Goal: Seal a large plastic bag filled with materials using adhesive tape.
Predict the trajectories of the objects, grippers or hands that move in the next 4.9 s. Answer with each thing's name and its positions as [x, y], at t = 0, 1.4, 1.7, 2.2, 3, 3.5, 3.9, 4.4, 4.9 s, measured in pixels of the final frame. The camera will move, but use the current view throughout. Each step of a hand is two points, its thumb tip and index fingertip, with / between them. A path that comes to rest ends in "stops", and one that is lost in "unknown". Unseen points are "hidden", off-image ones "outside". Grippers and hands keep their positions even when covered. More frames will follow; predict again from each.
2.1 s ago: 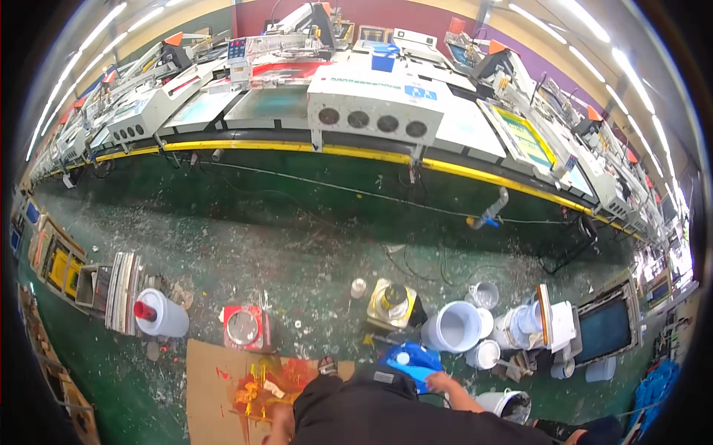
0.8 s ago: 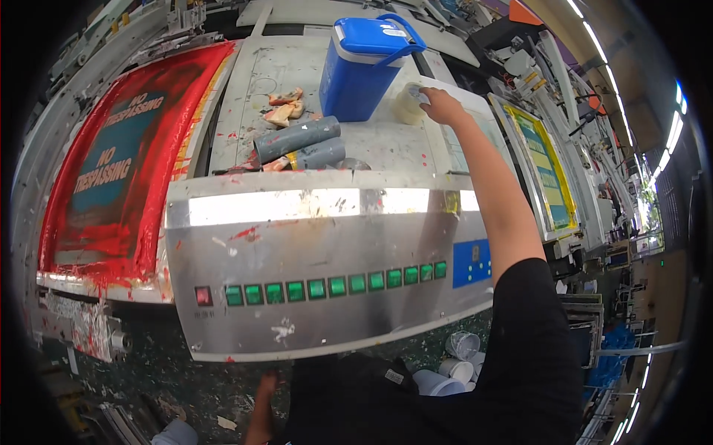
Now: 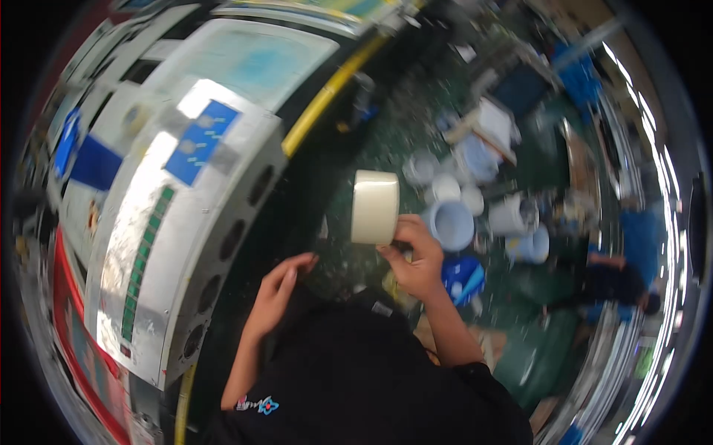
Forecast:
roll of clear packing tape: [375, 207] [485, 268] [483, 267] [484, 260] [484, 256] [482, 261] [483, 287] [474, 345] [491, 389]
left hand: [295, 272]/[309, 263] [459, 285]/[465, 276] [457, 285]/[466, 274] [463, 279]/[466, 271] [460, 291]/[468, 273] [460, 290]/[465, 273] [465, 279]/[464, 278] [451, 349]/[462, 344] [484, 391]/[484, 387]
right hand: [379, 246]/[384, 232] [480, 295]/[495, 287] [480, 297]/[494, 293] [487, 287]/[497, 283] [496, 282]/[507, 274] [498, 279]/[503, 271] [499, 306]/[507, 297] [471, 363]/[476, 361] [490, 402]/[493, 401]

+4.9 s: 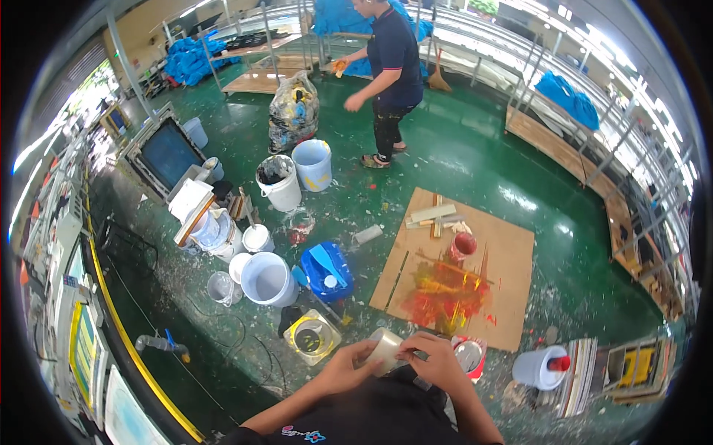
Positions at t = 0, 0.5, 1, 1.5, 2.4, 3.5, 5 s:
roll of clear packing tape: [382, 350] [377, 217] [361, 119] [356, 88] [297, 74] [291, 60] [293, 57]
left hand: [382, 362]/[385, 347] [382, 240]/[380, 226] [368, 135]/[361, 125] [363, 102]/[355, 96] [311, 77]/[301, 75] [287, 64]/[291, 65] [288, 67]/[292, 66]
right hand: [403, 354]/[403, 348] [393, 222]/[391, 213] [372, 118]/[368, 108] [367, 90]/[362, 82] [306, 69]/[303, 65] [287, 53]/[287, 58] [301, 38]/[285, 59]

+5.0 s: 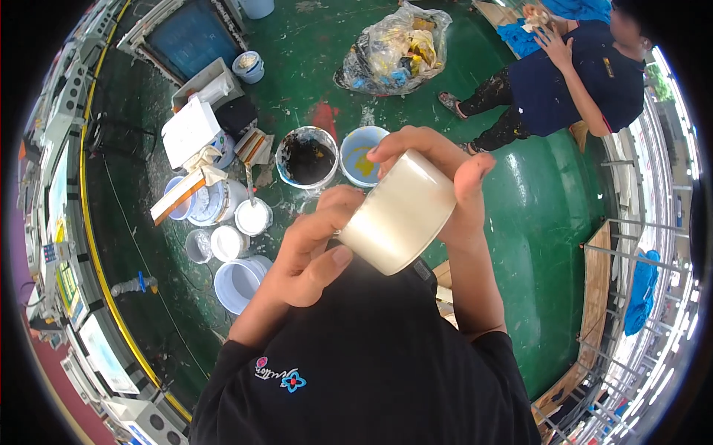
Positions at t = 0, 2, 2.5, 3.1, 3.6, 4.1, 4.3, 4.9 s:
roll of clear packing tape: [398, 212] [403, 283] [415, 276] [414, 284] [406, 274] [397, 262] [394, 252] [386, 233]
left hand: [345, 257]/[372, 223] [357, 310]/[381, 280] [373, 305]/[399, 274] [397, 310]/[403, 288] [397, 305]/[405, 280] [393, 286]/[393, 264] [397, 274]/[394, 251] [405, 269]/[389, 259]
right hand: [506, 165]/[373, 151] [488, 233]/[392, 218] [465, 221]/[415, 239] [464, 239]/[431, 230] [442, 277]/[440, 269] [424, 278]/[427, 268] [421, 262]/[423, 252] [422, 240]/[425, 232]

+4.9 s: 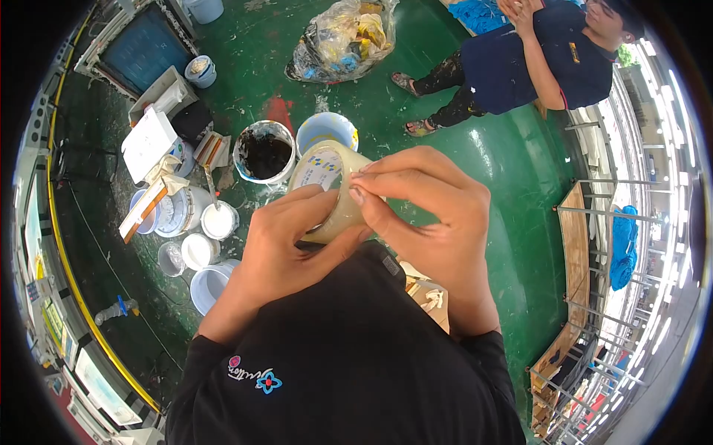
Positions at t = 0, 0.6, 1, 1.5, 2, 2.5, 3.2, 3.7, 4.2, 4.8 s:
roll of clear packing tape: [330, 192] [328, 202] [319, 195] [312, 195] [310, 190] [290, 176] [311, 210] [324, 202] [293, 161] [296, 215]
left hand: [358, 231]/[339, 221] [314, 235]/[329, 198] [287, 243]/[312, 194] [283, 254]/[305, 203] [309, 258]/[313, 215] [324, 248]/[308, 203] [326, 251]/[315, 229] [340, 230]/[332, 212] [319, 205]/[311, 178] [293, 253]/[302, 210]
right hand: [368, 193]/[367, 181] [373, 207]/[372, 188] [350, 226]/[354, 197] [340, 239]/[344, 199] [329, 235]/[348, 193] [329, 218]/[310, 206] [347, 240]/[338, 228] [357, 216]/[341, 201] [303, 164]/[304, 150] [312, 214]/[312, 171]

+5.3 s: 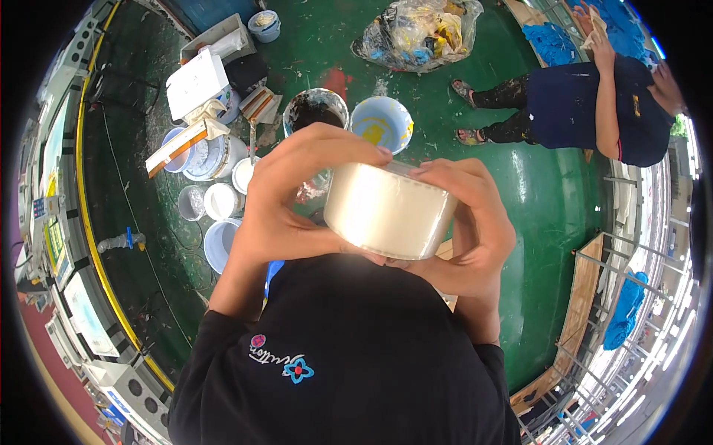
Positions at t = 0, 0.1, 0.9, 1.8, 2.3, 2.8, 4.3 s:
roll of clear packing tape: [390, 208] [386, 210] [344, 216] [337, 262] [355, 268] [364, 290] [267, 262]
left hand: [379, 245]/[380, 159] [373, 249]/[371, 151] [346, 277]/[338, 150] [350, 297]/[343, 266] [364, 289]/[367, 243] [359, 316]/[383, 253] [299, 276]/[280, 224]
right hand: [385, 251]/[419, 174] [377, 254]/[417, 172] [334, 262]/[390, 175] [380, 280]/[379, 285] [392, 268]/[399, 258] [406, 283]/[408, 276] [339, 268]/[322, 272]

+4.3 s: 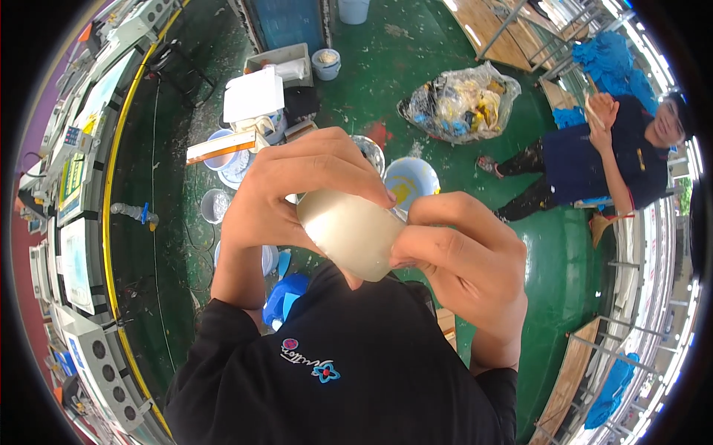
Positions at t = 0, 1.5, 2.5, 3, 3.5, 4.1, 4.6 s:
roll of clear packing tape: [351, 231] [338, 197] [372, 158] [424, 146] [452, 146] [458, 144] [464, 141]
left hand: [369, 251]/[376, 202] [319, 253]/[365, 176] [393, 198]/[397, 141] [423, 174]/[451, 145] [447, 172]/[479, 147] [453, 165]/[481, 143] [460, 162]/[481, 131]
right hand: [399, 254]/[399, 242] [369, 219]/[373, 196] [441, 169]/[443, 158] [457, 160]/[461, 155] [472, 165]/[482, 162] [480, 160]/[487, 160] [544, 193]/[545, 194]

